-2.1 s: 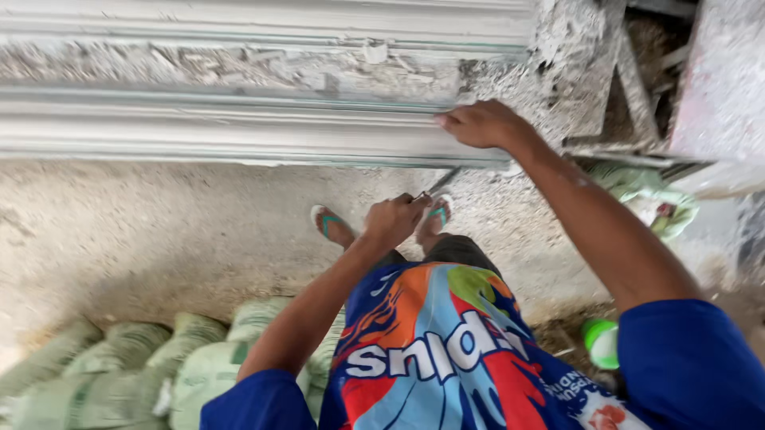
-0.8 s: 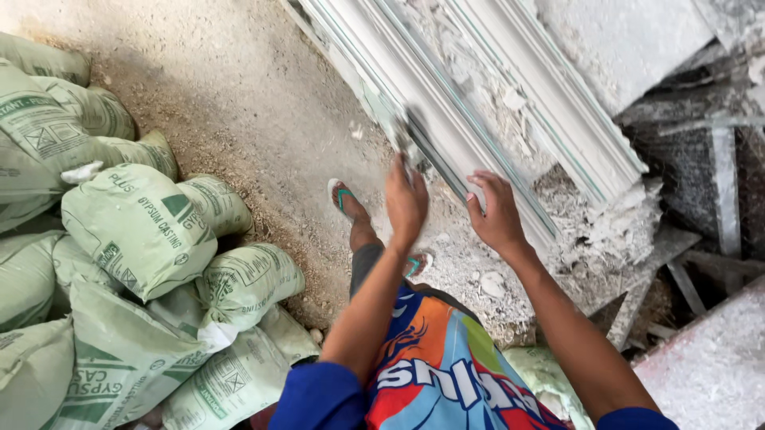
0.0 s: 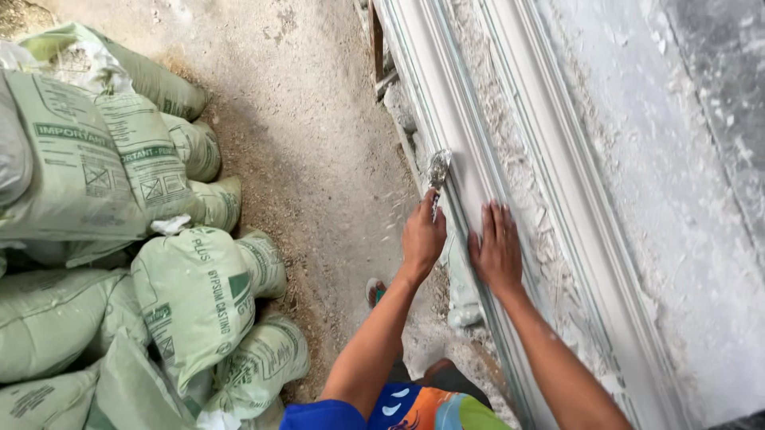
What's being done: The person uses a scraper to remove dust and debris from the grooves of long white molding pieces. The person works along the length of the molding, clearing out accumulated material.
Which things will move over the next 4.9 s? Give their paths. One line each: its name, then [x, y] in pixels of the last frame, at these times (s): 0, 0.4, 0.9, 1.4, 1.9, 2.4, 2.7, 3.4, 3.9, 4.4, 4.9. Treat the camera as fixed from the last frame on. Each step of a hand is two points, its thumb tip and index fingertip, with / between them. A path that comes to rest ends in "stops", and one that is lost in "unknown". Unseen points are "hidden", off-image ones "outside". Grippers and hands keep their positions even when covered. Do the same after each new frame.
metal scraper: [438, 179] [424, 146] [401, 83] outside outside outside outside outside outside outside outside
left hand: [439, 217]/[434, 195] [428, 181]/[422, 161] [408, 116]/[401, 96] [363, 7]/outside outside outside outside outside outside outside outside
right hand: [473, 239]/[484, 211] [473, 238]/[485, 210] [437, 114]/[443, 83] [406, 60]/[414, 29] outside outside outside outside outside outside outside

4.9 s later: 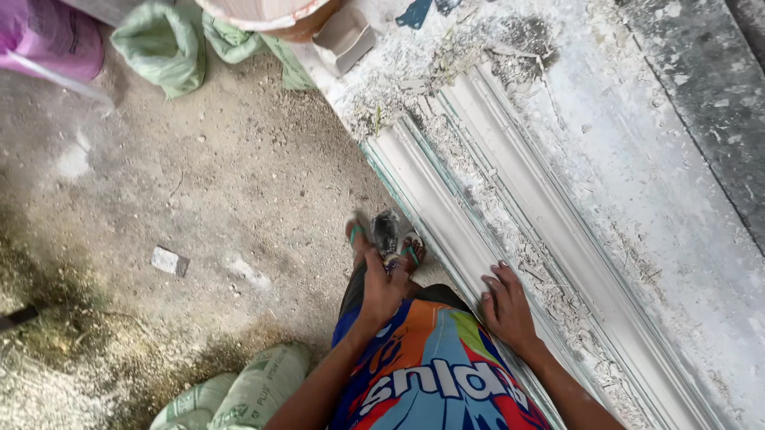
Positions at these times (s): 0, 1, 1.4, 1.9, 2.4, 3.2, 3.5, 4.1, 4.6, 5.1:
metal scraper: [386, 241] [427, 153] [487, 197] [469, 165] [524, 142] [514, 66] [543, 62] [528, 110] [656, 290] [707, 384]
left hand: [395, 270]/[366, 249] [431, 191]/[421, 159] [491, 250]/[485, 217] [483, 202]/[460, 183] [492, 184]/[490, 159] [471, 80]/[473, 80] [547, 72]/[535, 64] [518, 83]/[528, 102] [650, 277]/[642, 286] [699, 369]/[693, 380]
right hand: [487, 300]/[485, 282] [486, 209]/[506, 190] [513, 208]/[549, 180] [516, 213]/[551, 184] [515, 182]/[530, 163] [524, 85]/[517, 70] [527, 108]/[548, 86] [613, 347]/[628, 365] [609, 347]/[626, 358] [598, 353]/[619, 356]

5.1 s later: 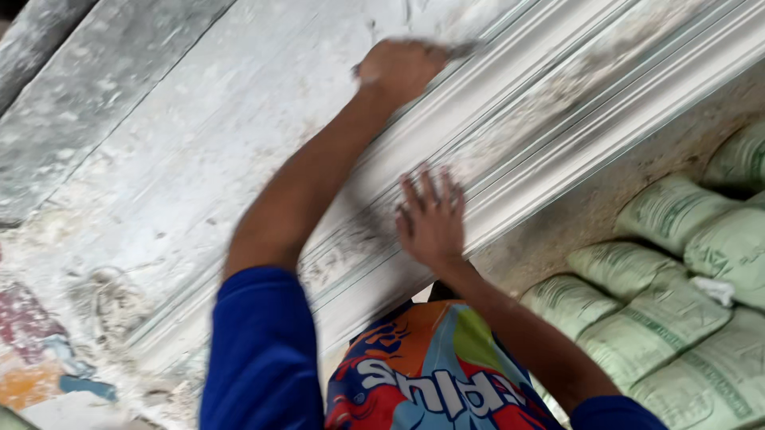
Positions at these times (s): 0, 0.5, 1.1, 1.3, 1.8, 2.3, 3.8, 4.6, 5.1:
metal scraper: [442, 53] [421, 78] outside outside outside outside outside outside outside
left hand: [419, 73]/[442, 63] [412, 93]/[408, 74] outside outside outside outside outside outside outside
right hand: [398, 219]/[406, 183] outside [696, 5]/outside outside outside outside outside outside outside

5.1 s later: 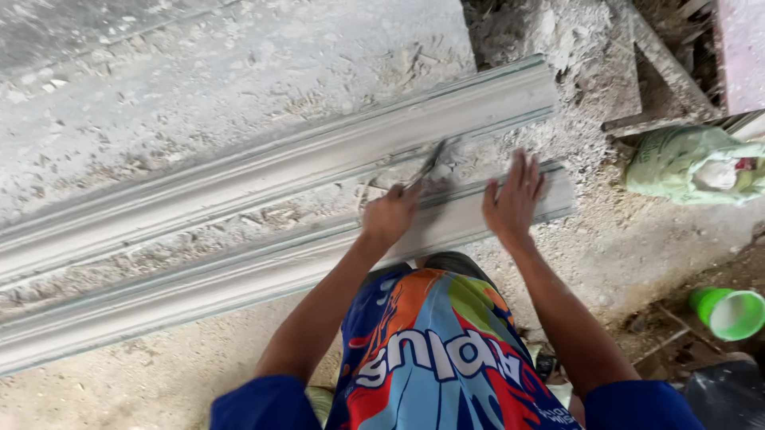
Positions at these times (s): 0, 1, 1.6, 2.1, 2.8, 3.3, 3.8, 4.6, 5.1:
metal scraper: [424, 170] [513, 150] [336, 214] [304, 204] [276, 213] [197, 236] [86, 268] outside outside
left hand: [415, 209]/[419, 196] [502, 184]/[518, 164] [371, 242]/[338, 230] [356, 208]/[315, 214] [329, 225]/[295, 227] [242, 245]/[221, 246] [131, 277]/[106, 278] [6, 314]/outside outside
right hand: [493, 190]/[518, 157] [564, 143]/[576, 117] [478, 142]/[476, 111] [390, 160]/[373, 132] [386, 158]/[371, 132] [382, 160]/[370, 132] [134, 227]/[102, 214] [123, 223]/[108, 213] outside

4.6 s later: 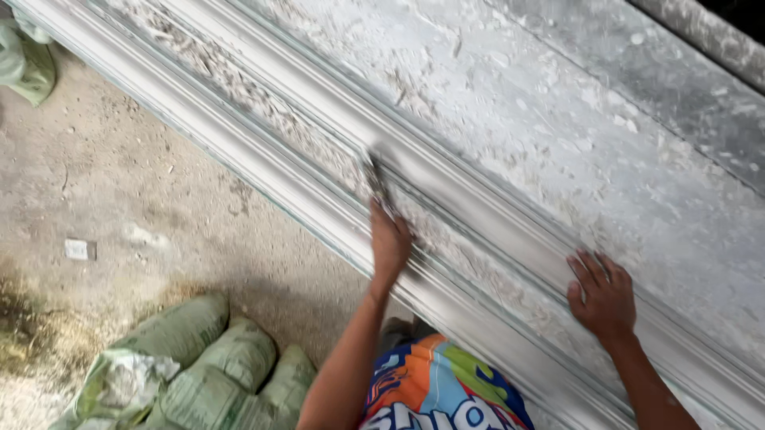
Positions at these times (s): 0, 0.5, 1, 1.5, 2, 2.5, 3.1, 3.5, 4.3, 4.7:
metal scraper: [378, 182] [318, 159] [307, 142] [251, 107] [242, 99] [259, 107] [247, 101] [237, 94] [182, 51] [226, 84]
left hand: [399, 223]/[374, 203] [340, 194]/[319, 180] [337, 186]/[312, 163] [277, 139]/[259, 128] [264, 135]/[254, 125] [276, 147]/[264, 136] [269, 142]/[250, 126] [260, 136]/[239, 118] [201, 85]/[191, 78] [247, 122]/[235, 112]
right hand: [575, 286]/[571, 264] [424, 213]/[414, 190] [377, 153]/[365, 137] [377, 155]/[365, 137] [375, 156]/[363, 136] [342, 132]/[336, 118] [294, 121]/[286, 100] [295, 122]/[284, 98] stops

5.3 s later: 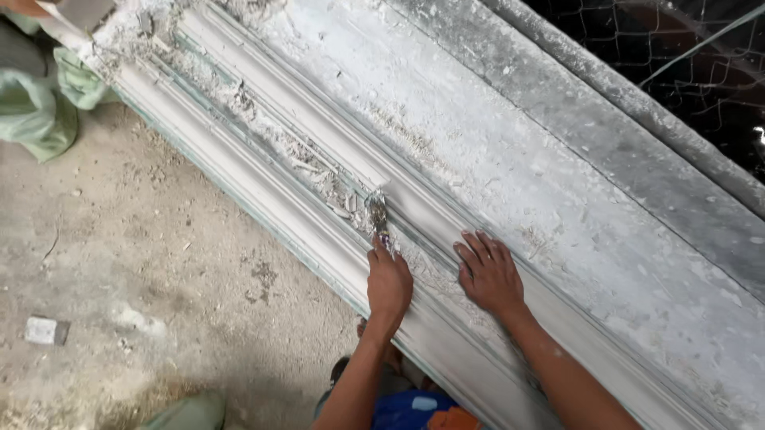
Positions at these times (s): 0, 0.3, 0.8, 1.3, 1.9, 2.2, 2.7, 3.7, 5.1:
metal scraper: [380, 220] [381, 219] [364, 207] [339, 183] [296, 144] [295, 144] [234, 94] [228, 55] [225, 19]
left hand: [399, 261]/[375, 244] [400, 261]/[377, 243] [385, 241]/[362, 228] [352, 214]/[333, 202] [311, 178]/[295, 165] [308, 176]/[293, 166] [248, 119]/[236, 116] [227, 68]/[234, 78] [218, 34]/[224, 36]
right hand: [465, 270]/[458, 252] [464, 269]/[458, 252] [464, 273]/[457, 252] [466, 272]/[459, 251] [462, 270]/[456, 249] [455, 258]/[454, 240] [279, 117]/[273, 91] [214, 97]/[236, 64] [229, 36]/[238, 28]

